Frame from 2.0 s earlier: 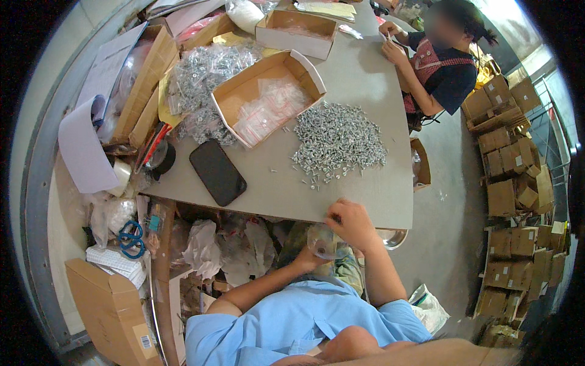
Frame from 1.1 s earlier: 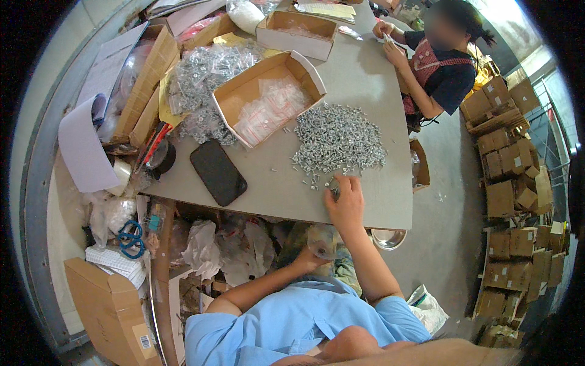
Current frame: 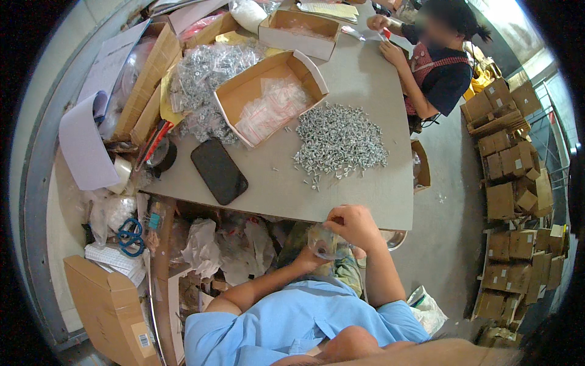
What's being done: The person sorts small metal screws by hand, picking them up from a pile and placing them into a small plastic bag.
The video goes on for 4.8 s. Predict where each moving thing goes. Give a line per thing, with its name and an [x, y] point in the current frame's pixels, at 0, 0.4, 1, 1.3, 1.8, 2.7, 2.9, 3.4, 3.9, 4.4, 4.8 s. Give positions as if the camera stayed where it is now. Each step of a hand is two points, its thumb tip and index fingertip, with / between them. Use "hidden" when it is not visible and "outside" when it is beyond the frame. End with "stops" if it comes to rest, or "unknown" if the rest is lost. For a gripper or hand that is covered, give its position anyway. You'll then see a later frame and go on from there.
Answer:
clear plastic funnel: [323, 242] [323, 240] [323, 241] [322, 241] [322, 241] [325, 241] [327, 242] [333, 248] stops
small clear zip bag: hidden hidden hidden hidden hidden [305, 253] [294, 253] [309, 242] hidden hidden hidden
left hand: [332, 259]/[327, 250] [333, 260]/[328, 250] [333, 261]/[329, 250] [334, 261]/[331, 246] [331, 260]/[328, 251] [309, 262]/[307, 250] [300, 272]/[307, 250] [305, 239]/[306, 235] [226, 120]/[224, 119] [255, 108]/[253, 106] [265, 98]/[263, 98]
right hand: [332, 220]/[330, 213] [320, 192]/[316, 180] [325, 207]/[325, 202] [341, 208]/[340, 200] [337, 185]/[339, 181] [324, 237]/[322, 231] [304, 263]/[298, 257] [315, 244]/[318, 237] [339, 208]/[343, 198] [300, 196]/[306, 162] [323, 214]/[341, 181]

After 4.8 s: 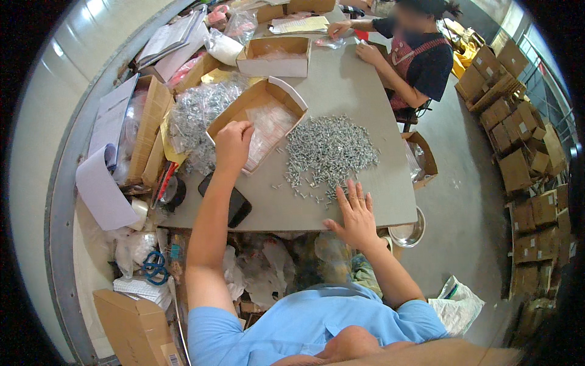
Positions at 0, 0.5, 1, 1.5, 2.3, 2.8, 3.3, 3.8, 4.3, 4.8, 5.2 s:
small clear zip bag: [255, 135] [286, 236] [309, 263] hidden hidden hidden hidden hidden hidden hidden hidden
left hand: [251, 127]/[250, 127] [283, 225]/[281, 227] [310, 263]/[309, 262] [345, 270]/[343, 256] [346, 268]/[341, 258] stops
right hand: [326, 222]/[337, 188] [336, 226]/[341, 192] [338, 219]/[338, 196] [346, 221]/[345, 204] [348, 220]/[347, 210] [342, 214]/[345, 208] [336, 214]/[333, 202] [337, 225]/[336, 218] [327, 213]/[327, 205] [334, 203]/[333, 194] [337, 208]/[337, 202]

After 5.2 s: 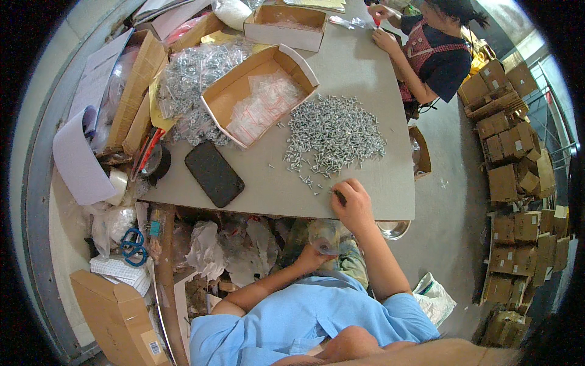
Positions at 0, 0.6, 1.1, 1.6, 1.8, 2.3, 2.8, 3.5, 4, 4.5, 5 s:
small clear zip bag: hidden hidden hidden [314, 255] [294, 252] [316, 244] [319, 243] hidden hidden hidden hidden
small clear zip bag: hidden hidden hidden hidden hidden hidden hidden hidden [261, 105] [281, 215] [309, 254]
left hand: [337, 255]/[329, 248] [336, 256]/[330, 249] [334, 254]/[329, 246] [322, 255]/[317, 246] [303, 267]/[300, 253] [309, 243]/[308, 234] [315, 233]/[313, 231] [258, 112]/[261, 104] [256, 102]/[257, 98] [281, 205]/[280, 210] [309, 259]/[307, 257]
right hand: [336, 196]/[336, 189] [327, 179]/[329, 170] [335, 222]/[336, 219] [332, 224]/[333, 219] [313, 254]/[308, 248] [319, 248]/[323, 242] [322, 242]/[325, 236] [343, 211]/[346, 208] [335, 210]/[335, 201] [312, 192]/[312, 177] [316, 195]/[316, 182]

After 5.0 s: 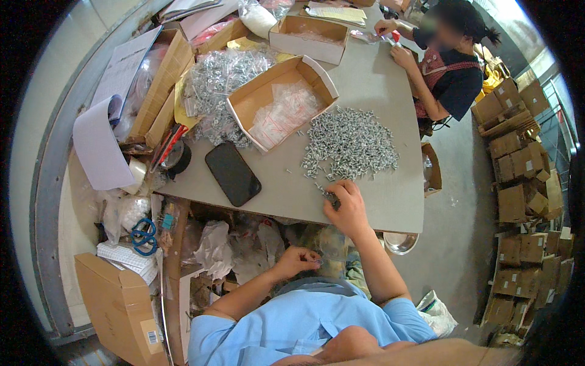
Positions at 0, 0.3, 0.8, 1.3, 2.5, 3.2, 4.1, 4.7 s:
small clear zip bag: [317, 260] [336, 266] hidden hidden hidden hidden hidden hidden
left hand: [317, 265]/[315, 263] [335, 270]/[336, 263] [345, 262]/[339, 250] stops
right hand: [329, 202]/[330, 190] [328, 202]/[332, 190] [334, 209]/[338, 202] [318, 193]/[321, 182] [326, 184]/[332, 176] [332, 213]/[333, 209] [356, 215]/[362, 196] [356, 211]/[358, 206]

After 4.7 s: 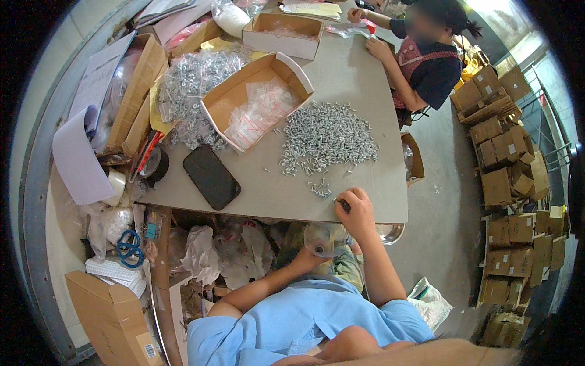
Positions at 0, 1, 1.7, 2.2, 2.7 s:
clear plastic funnel: [319, 240] [319, 240] [316, 251] [313, 261] [313, 261]
small clear zip bag: hidden hidden [290, 254] [305, 242] hidden
left hand: [331, 259]/[326, 247] [330, 253]/[325, 243] [302, 271]/[306, 251] [302, 240]/[300, 237] [209, 104]/[209, 101]
right hand: [338, 206]/[339, 200] [335, 230]/[332, 223] [302, 264]/[297, 258] [308, 245]/[311, 239] [327, 219]/[330, 216]

